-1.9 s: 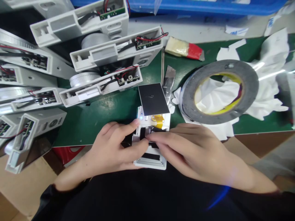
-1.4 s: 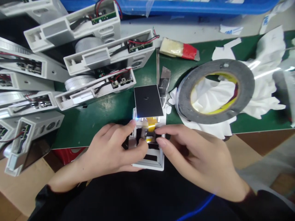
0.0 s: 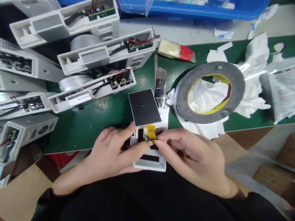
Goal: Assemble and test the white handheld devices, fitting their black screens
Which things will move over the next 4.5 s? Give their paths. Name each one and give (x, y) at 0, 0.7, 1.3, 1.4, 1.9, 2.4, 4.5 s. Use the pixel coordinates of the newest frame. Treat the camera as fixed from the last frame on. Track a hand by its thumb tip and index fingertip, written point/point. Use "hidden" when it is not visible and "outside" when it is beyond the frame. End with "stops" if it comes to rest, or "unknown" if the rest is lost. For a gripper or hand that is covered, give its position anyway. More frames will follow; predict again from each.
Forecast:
white handheld camera body: (150, 140) (151, 140) (152, 140) (152, 140) (153, 140) (154, 141) (155, 133)
black screen with yellow ribbon cable: (144, 107) (145, 106) (146, 109) (146, 109) (145, 108) (149, 111) (189, 125)
left hand: (146, 159)/(143, 140) (140, 152)/(150, 141) (138, 156)/(145, 141) (138, 156)/(145, 142) (144, 156)/(144, 140) (142, 154)/(144, 142) (142, 155)/(149, 139)
right hand: (158, 139)/(160, 142) (156, 135)/(159, 138) (161, 138)/(162, 143) (162, 138)/(162, 143) (160, 139)/(162, 142) (163, 141)/(164, 148) (180, 142)/(179, 120)

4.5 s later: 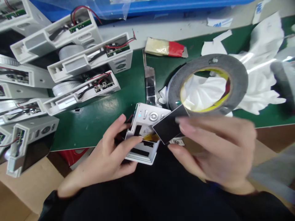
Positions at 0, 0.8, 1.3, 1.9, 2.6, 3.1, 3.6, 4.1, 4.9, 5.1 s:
white handheld camera body: (147, 132) (139, 134) (136, 131) (136, 130) (135, 130) (134, 130) (130, 131) (132, 130) (123, 135) (123, 134)
black screen with yellow ribbon cable: (172, 124) (155, 125) (156, 124) (154, 123) (154, 121) (151, 120) (147, 123) (154, 123) (151, 129) (151, 129)
left hand: (134, 154)/(138, 139) (131, 151)/(131, 132) (129, 148)/(129, 127) (128, 146)/(131, 127) (129, 144)/(129, 126) (127, 143)/(132, 130) (128, 143)/(127, 121) (126, 148)/(121, 125) (116, 147)/(114, 125) (117, 148)/(115, 125)
right hand: (164, 142)/(162, 120) (154, 136)/(142, 131) (150, 141)/(136, 129) (149, 138)/(135, 129) (146, 136)/(132, 125) (145, 138)/(128, 125) (151, 140)/(130, 123) (164, 133)/(150, 102) (154, 142)/(147, 120) (154, 143)/(147, 120)

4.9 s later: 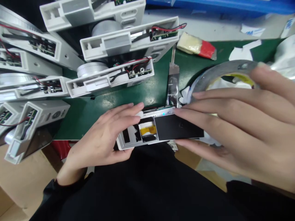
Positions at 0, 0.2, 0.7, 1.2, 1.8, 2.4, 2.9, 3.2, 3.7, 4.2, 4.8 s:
black screen with yellow ribbon cable: (178, 126) (179, 125) (175, 124) (162, 124) (163, 130) (174, 124) (184, 133) (171, 136) (173, 142) (155, 149) (158, 146)
left hand: (132, 141)/(146, 115) (133, 143)/(148, 115) (135, 145)/(146, 117) (137, 146)/(144, 117) (136, 143)/(145, 117) (134, 141)/(143, 116) (136, 143)/(143, 117) (135, 142)/(140, 121) (131, 139)/(141, 134) (132, 140)/(144, 132) (133, 143)/(134, 133)
right hand: (180, 139)/(174, 115) (179, 140)/(175, 116) (167, 141)/(163, 119) (144, 126)/(148, 125) (146, 124)/(151, 128) (178, 135)/(174, 102) (178, 148)/(179, 117) (166, 157)/(164, 103) (168, 170)/(162, 115) (148, 173)/(144, 122) (147, 157)/(139, 122)

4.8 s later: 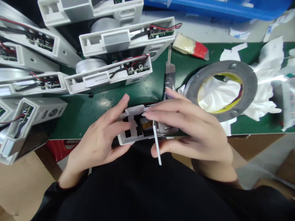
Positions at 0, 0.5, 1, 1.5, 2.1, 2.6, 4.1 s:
white handheld camera body: (147, 123) (142, 124) (140, 124) (140, 124) (143, 125) (140, 159) (134, 180)
black screen with yellow ribbon cable: (157, 141) (134, 135) (136, 129) (137, 126) (135, 129) (126, 166) (121, 182)
left hand: (132, 140)/(134, 130) (126, 139)/(127, 120) (123, 136)/(137, 123) (123, 135)/(133, 118) (118, 133)/(129, 123) (128, 188)/(99, 132) (135, 201)/(105, 172)
right hand: (147, 152)/(138, 118) (138, 147)/(132, 116) (134, 139)/(126, 115) (130, 141)/(130, 105) (145, 141)/(163, 100) (132, 162)/(162, 139) (125, 189)/(150, 154)

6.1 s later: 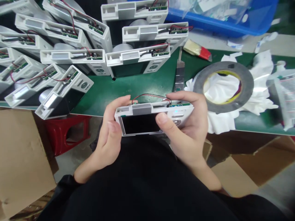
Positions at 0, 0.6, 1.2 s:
right hand: (156, 113)/(165, 99) (156, 115)/(164, 102) (145, 120)/(164, 94)

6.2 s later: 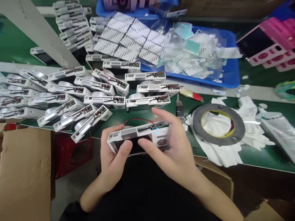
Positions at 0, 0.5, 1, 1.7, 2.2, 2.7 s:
white handheld camera body: (140, 138) (146, 140) (150, 140) (153, 139) (152, 136) (153, 136)
black screen with yellow ribbon cable: (134, 145) (139, 145) (141, 142) (146, 141) (146, 138) (147, 138)
left hand: (127, 140)/(122, 128) (126, 137)/(129, 128) (142, 155)/(130, 118) (147, 151)/(142, 127) (151, 148)/(142, 119) (152, 148)/(143, 120)
right hand: (138, 139)/(149, 109) (145, 148)/(159, 112) (151, 154)/(160, 116) (171, 126)/(159, 128) (168, 124)/(160, 125) (168, 124)/(160, 126)

